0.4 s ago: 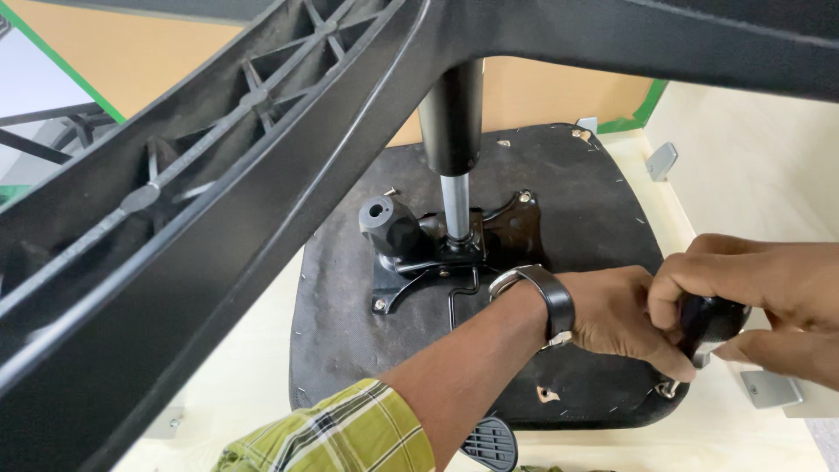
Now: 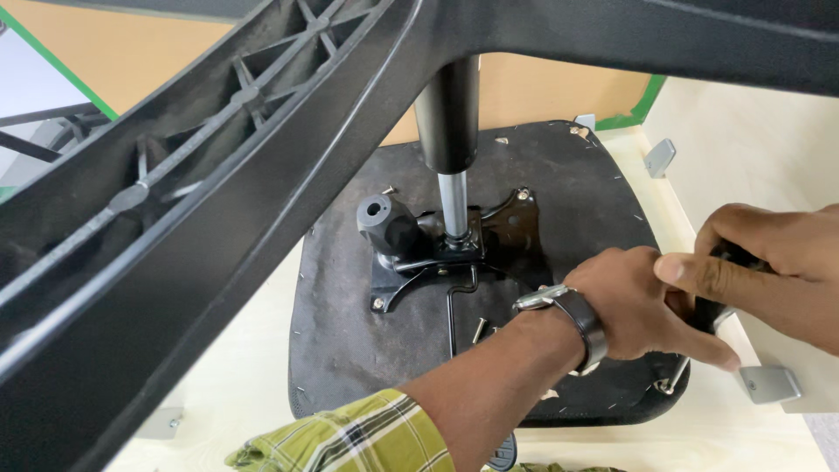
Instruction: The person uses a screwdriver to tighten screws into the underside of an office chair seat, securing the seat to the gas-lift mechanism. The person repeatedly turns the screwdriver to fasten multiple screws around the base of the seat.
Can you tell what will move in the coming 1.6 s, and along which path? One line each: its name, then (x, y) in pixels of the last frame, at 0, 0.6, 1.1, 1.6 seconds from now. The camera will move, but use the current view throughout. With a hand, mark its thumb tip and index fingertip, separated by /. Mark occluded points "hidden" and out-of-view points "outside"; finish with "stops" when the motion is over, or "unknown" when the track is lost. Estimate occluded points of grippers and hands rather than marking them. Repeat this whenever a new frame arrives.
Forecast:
left hand: (735, 370)/(672, 334) (696, 365)/(685, 351) (733, 373)/(671, 348) (657, 399)/(671, 384)
right hand: (664, 265)/(707, 278) (717, 317)/(677, 287) (666, 281)/(725, 299) (712, 266)/(737, 259)

